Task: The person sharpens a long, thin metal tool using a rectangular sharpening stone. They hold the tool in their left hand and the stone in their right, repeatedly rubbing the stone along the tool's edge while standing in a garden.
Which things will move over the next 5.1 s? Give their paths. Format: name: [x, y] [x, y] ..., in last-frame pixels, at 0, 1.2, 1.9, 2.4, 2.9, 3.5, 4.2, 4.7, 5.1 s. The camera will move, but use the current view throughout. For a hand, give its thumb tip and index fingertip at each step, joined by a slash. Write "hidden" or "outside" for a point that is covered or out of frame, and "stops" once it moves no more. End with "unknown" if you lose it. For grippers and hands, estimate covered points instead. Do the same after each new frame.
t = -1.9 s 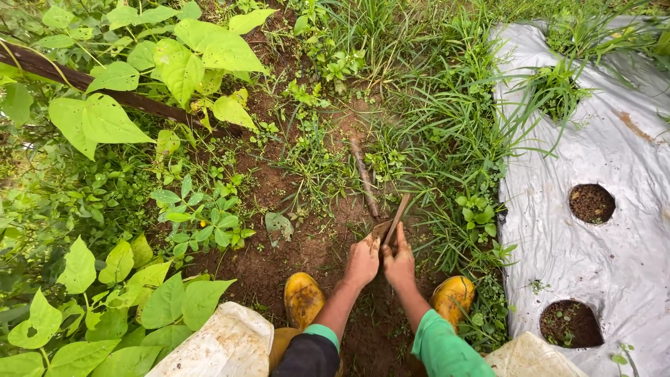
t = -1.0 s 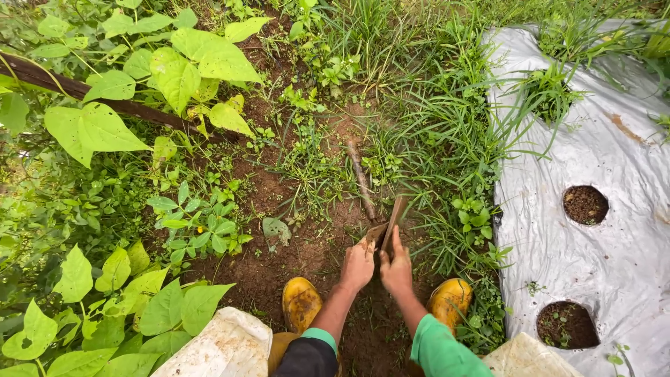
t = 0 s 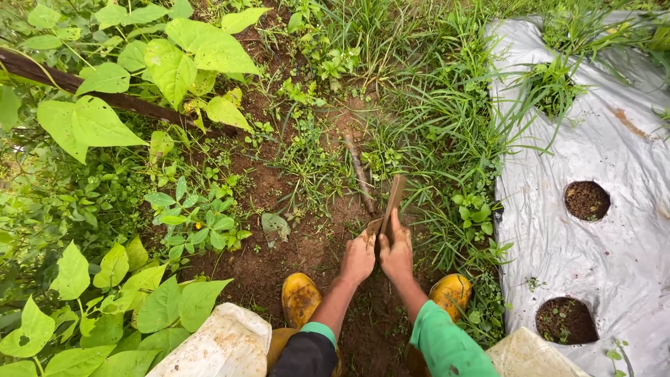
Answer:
hand hoe with wooden handle and metal blade: [365, 192] [366, 186] [365, 190] [364, 188] [365, 188] [366, 185] [366, 182] stops
rectangular brown sharpening stone: [392, 205] [388, 220] [386, 219] [385, 220] [384, 211] [379, 206] [379, 202] [378, 217] [382, 216]
right hand: [381, 239]/[394, 211] [380, 256]/[388, 228] [380, 252]/[387, 225] [379, 258]/[386, 230] [378, 246]/[386, 219] [374, 244]/[380, 216] [375, 240]/[381, 212] [376, 250]/[381, 222] [378, 248]/[382, 221]

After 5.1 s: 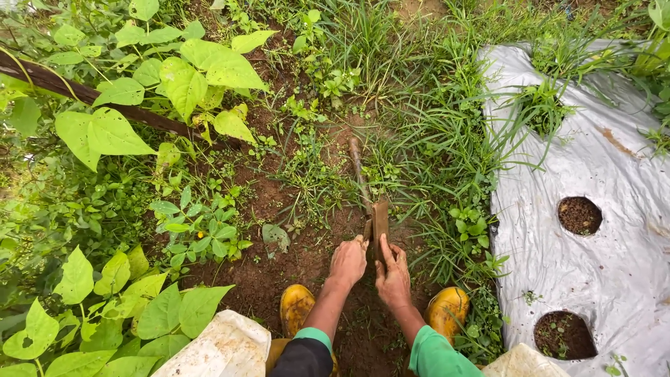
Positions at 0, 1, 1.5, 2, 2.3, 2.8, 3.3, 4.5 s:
rectangular brown sharpening stone: [380, 228] [377, 221] [385, 225] [385, 225] [385, 234] [386, 215] [386, 220] [384, 230]
right hand: [376, 260]/[381, 234] [374, 255]/[379, 228] [379, 260]/[386, 234] [375, 258]/[387, 232] [375, 262]/[388, 238] [377, 246]/[390, 223] [377, 250]/[389, 226] [375, 257]/[387, 234]

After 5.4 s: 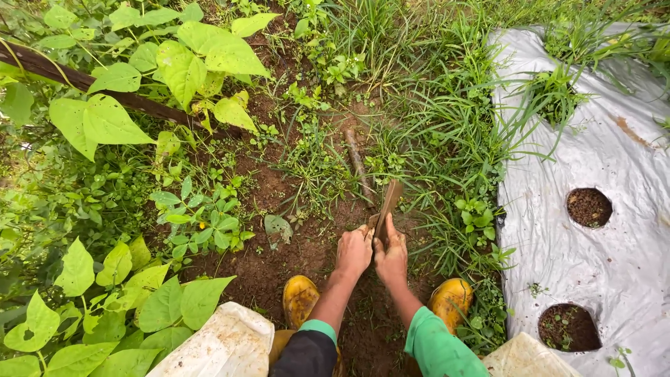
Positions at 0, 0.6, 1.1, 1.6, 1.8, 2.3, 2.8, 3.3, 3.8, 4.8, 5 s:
rectangular brown sharpening stone: [387, 208] [386, 220] [387, 207] [384, 214] [384, 212] [380, 208] [381, 214] [380, 206] [381, 216] stops
right hand: [376, 243]/[388, 218] [376, 252]/[387, 226] [379, 243]/[389, 217] [378, 248]/[385, 221] [380, 248]/[387, 222] [381, 244]/[383, 218] [381, 246]/[383, 222] [380, 239]/[383, 214] [380, 247]/[382, 221] [379, 254]/[379, 229] [379, 251]/[379, 226]

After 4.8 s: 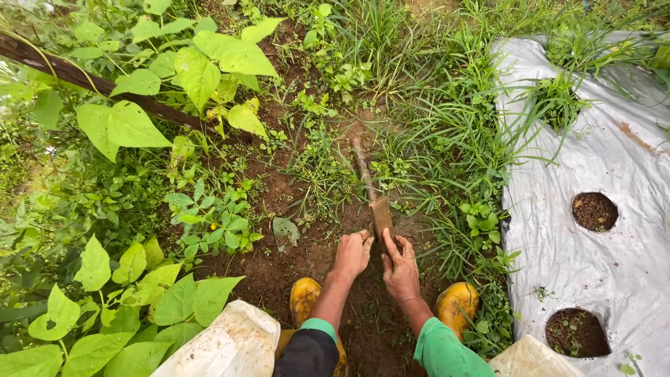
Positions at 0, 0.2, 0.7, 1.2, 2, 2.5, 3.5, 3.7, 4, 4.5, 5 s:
rectangular brown sharpening stone: [382, 222] [382, 219] [379, 212] [380, 207] [391, 214] [388, 207] [385, 214] [385, 216] [388, 216] [387, 207] [388, 207]
left hand: [370, 242]/[370, 242] [373, 241]/[372, 239] [370, 239]/[370, 241] [371, 238]/[370, 240] [368, 235]/[367, 236] [366, 232]/[365, 236] [367, 230]/[365, 234] [359, 234]/[357, 236] [357, 236]/[355, 239] [354, 232]/[353, 235] [352, 231]/[350, 238]
right hand: [384, 255]/[383, 230] [383, 253]/[384, 228] [385, 246]/[381, 222] [382, 240]/[384, 214] [384, 243]/[393, 218] [380, 240]/[388, 214] [375, 249]/[384, 222] [373, 246]/[385, 220] [374, 244]/[388, 218] [380, 236]/[392, 212] [376, 234]/[388, 210]

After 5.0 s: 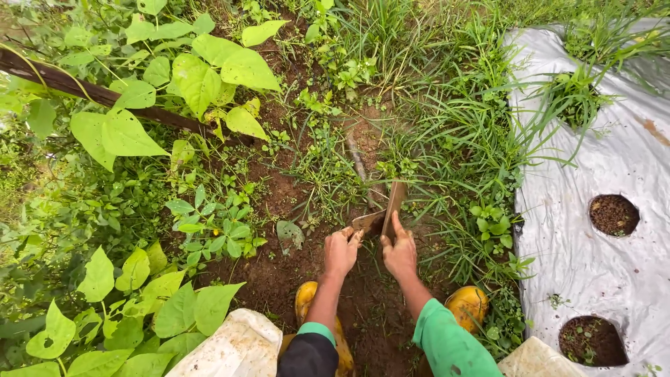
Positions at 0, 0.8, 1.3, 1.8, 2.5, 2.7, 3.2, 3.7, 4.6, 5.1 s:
hand hoe with wooden handle and metal blade: [367, 188] [365, 186] [364, 184] [363, 185] [361, 185] [362, 184] [362, 182] [361, 177] stops
rectangular brown sharpening stone: [394, 209] [387, 216] [386, 219] [382, 202] [381, 206] [378, 221] [378, 209] [372, 205] [377, 221] [373, 210]
left hand: [356, 234]/[355, 241] [358, 233]/[357, 236] [359, 231]/[356, 236] [362, 230]/[358, 231] [365, 233]/[364, 235] stops
right hand: [382, 238]/[394, 213] [376, 246]/[387, 218] [376, 250]/[386, 223] [374, 236]/[383, 210] [375, 241]/[384, 213] [372, 252]/[380, 224] [373, 247]/[380, 219] [373, 243]/[375, 215] [379, 253]/[380, 227] [376, 247]/[376, 222]

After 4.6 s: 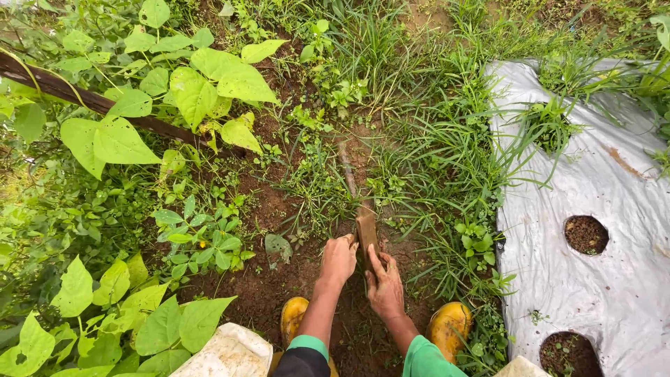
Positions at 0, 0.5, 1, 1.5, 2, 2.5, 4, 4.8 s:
rectangular brown sharpening stone: [367, 239] [363, 228] [363, 233] [369, 236] [366, 218] [374, 231] [379, 232] [378, 235]
right hand: [368, 270]/[370, 244] [365, 265]/[366, 240] [367, 268]/[366, 242] [368, 267]/[370, 241] [367, 255]/[369, 229] [367, 262]/[375, 235] stops

